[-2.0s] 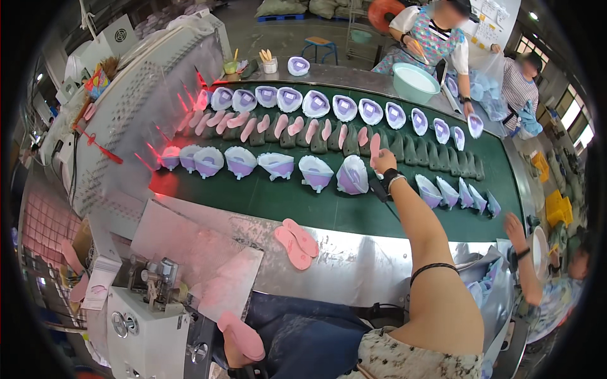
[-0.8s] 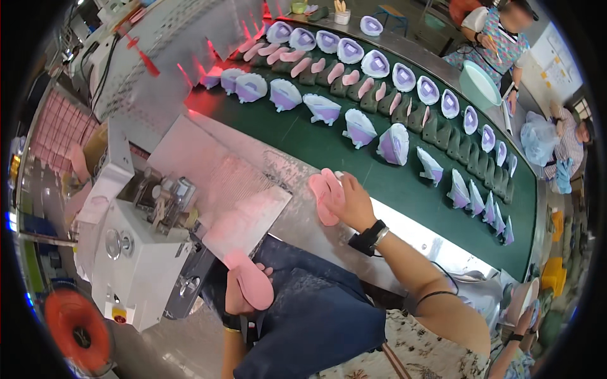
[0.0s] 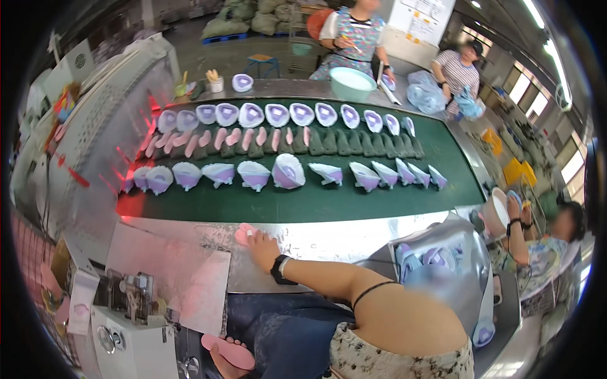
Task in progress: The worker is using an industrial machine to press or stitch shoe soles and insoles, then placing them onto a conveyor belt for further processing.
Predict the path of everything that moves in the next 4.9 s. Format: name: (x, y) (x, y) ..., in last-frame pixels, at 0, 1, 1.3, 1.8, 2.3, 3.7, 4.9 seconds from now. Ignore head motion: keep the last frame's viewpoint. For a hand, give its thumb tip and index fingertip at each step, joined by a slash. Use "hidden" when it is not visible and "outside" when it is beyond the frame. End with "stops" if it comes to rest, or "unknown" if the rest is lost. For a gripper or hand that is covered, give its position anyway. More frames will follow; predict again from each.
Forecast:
stack of pink insoles: (230, 352) (228, 341) (229, 339) (231, 346) (237, 358) (237, 348) (240, 357)
pair of pink insoles: (248, 235) (228, 329) (216, 331) (219, 339) hidden hidden hidden
pink insole: hidden hidden hidden hidden (197, 308) (300, 145) (299, 141)
left hand: (212, 345)/(227, 338) (219, 329)/(232, 329) (213, 324)/(228, 315) (216, 334)/(226, 325) (227, 356)/(229, 345) (225, 346)/(233, 341) (232, 358)/(234, 344)
right hand: (256, 249)/(253, 234) (232, 336)/(227, 325) (227, 326)/(219, 318) (224, 333)/(216, 327) (201, 303)/(193, 296) (301, 154)/(303, 151) (172, 285)/(167, 278)

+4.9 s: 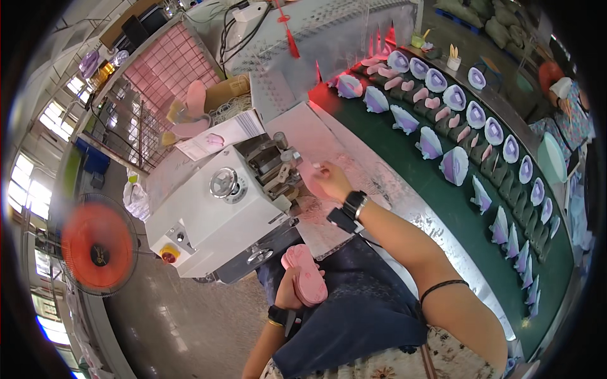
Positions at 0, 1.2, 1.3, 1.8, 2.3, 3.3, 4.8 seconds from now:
stack of pink insoles: (305, 275) (325, 267) (324, 268) (326, 273) (303, 282) (313, 276) (330, 314)
pink insole: (311, 178) (508, 186) (511, 186) (500, 169) stops
pink insole: hidden hidden hidden hidden (331, 211) (387, 142) (504, 187)
left hand: (299, 269)/(313, 261) (322, 264)/(329, 261) (320, 262)/(328, 260) (326, 269)/(332, 263) (302, 272)/(310, 268) (311, 272)/(314, 264) (339, 312)/(342, 298)
right hand: (316, 175)/(316, 167) (505, 189)/(506, 191) (509, 191)/(510, 192) (467, 174)/(468, 170) (333, 209)/(335, 201) (381, 146)/(379, 147) (345, 297)/(342, 287)

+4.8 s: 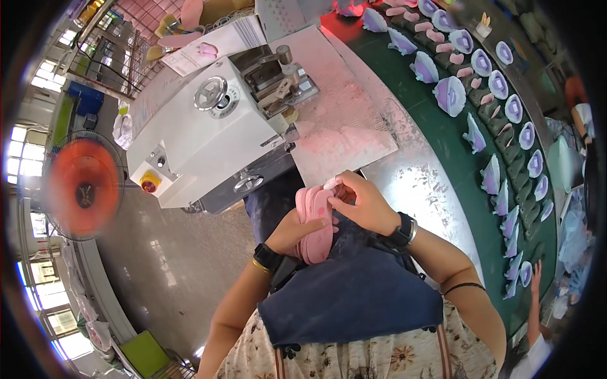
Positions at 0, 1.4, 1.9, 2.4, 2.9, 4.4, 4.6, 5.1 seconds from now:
stack of pink insoles: (315, 223) (318, 236) (309, 225) (309, 205) (296, 222) (326, 219) (324, 218) (300, 220)
pink insole: hidden hidden hidden hidden (319, 105) (528, 175) (523, 161) (523, 161)
left hand: (325, 222)/(330, 209) (325, 246)/(322, 221) (312, 212)/(325, 210) (306, 194)/(315, 190) (292, 213)/(307, 208) (326, 213)/(333, 208) (324, 211)/(328, 202) (295, 203)/(311, 206)
right hand: (334, 202)/(332, 189) (345, 207)/(339, 211) (330, 196)/(329, 182) (326, 201)/(325, 183) (325, 102)/(327, 92) (516, 172)/(519, 170) (461, 143)/(462, 140) (343, 146)/(344, 138)

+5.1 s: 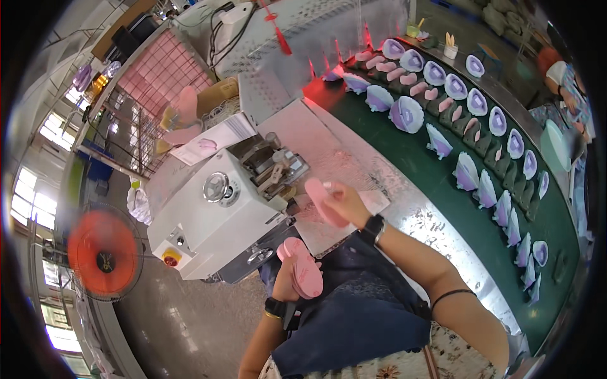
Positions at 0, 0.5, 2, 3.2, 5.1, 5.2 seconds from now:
stack of pink insoles: (302, 267) (304, 271) (315, 256) (304, 280) (298, 291) (299, 290)
pink insole: (325, 202) (309, 158) (490, 139) stops
pink insole: hidden hidden (323, 239) (380, 131) (507, 161) (507, 161)
left hand: (295, 254)/(309, 254) (298, 262)/(310, 259) (317, 247)/(323, 242) (297, 271)/(310, 272) (292, 284)/(306, 276) (293, 284)/(306, 276)
right hand: (325, 200)/(326, 192) (320, 158)/(326, 147) (335, 244)/(336, 238) (381, 143)/(381, 144) (317, 160)/(323, 158) (318, 157)/(323, 157)

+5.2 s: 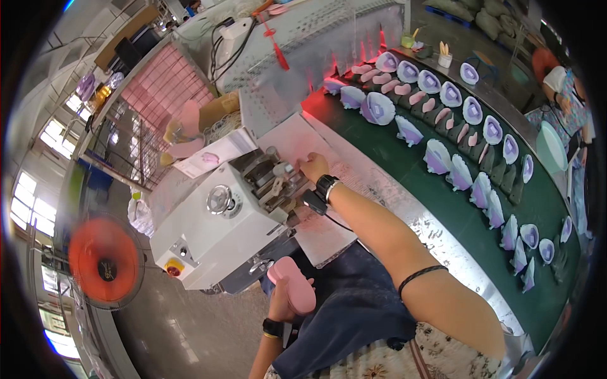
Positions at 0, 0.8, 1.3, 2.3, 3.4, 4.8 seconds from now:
stack of pink insoles: (293, 284) (326, 276) (310, 274) (301, 286) (320, 286) (326, 290)
pink insole: (298, 159) (492, 153) stops
pink insole: hidden hidden (326, 235) (339, 137) (503, 164) (503, 164)
pink insole: hidden hidden hidden hidden (336, 258) (504, 177)
left hand: (286, 278)/(298, 271) (322, 272)/(332, 270) (305, 261)/(318, 262) (294, 277)/(310, 280) (322, 275)/(328, 272) (322, 279)/(334, 284)
right hand: (301, 162)/(306, 162) (474, 157)/(475, 152) (334, 235)/(334, 234) (338, 148)/(340, 148) (344, 259)/(349, 258) (495, 183)/(499, 184)

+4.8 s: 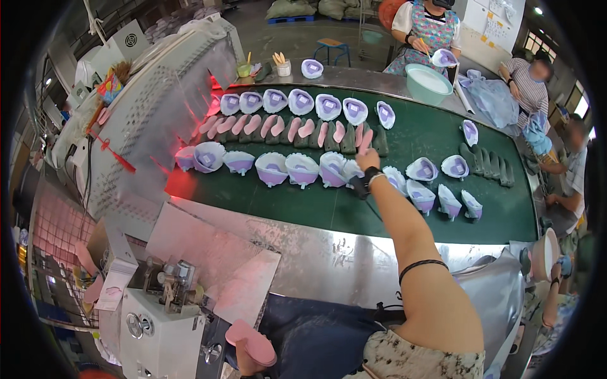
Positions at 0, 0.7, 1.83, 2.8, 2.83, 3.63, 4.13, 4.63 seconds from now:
stack of pink insoles: (252, 343) (257, 337) (255, 363) (263, 341) (262, 340) (293, 322) (343, 259) (339, 260)
pink insole: hidden hidden (165, 274) (395, 139) (394, 139) (387, 152) hidden hidden
left hand: (241, 337)/(256, 334) (246, 329)/(260, 324) (245, 354)/(249, 351) (249, 331)/(267, 333) (248, 331)/(267, 334) (274, 314)/(286, 302) (125, 324)/(126, 321) (124, 270)/(121, 267)
right hand: (358, 154)/(364, 152) (360, 145)/(364, 138) (201, 256)/(200, 247) (390, 152)/(392, 146) (389, 153)/(391, 146) (290, 321)/(287, 311) (349, 262)/(351, 256) (345, 263)/(346, 256)

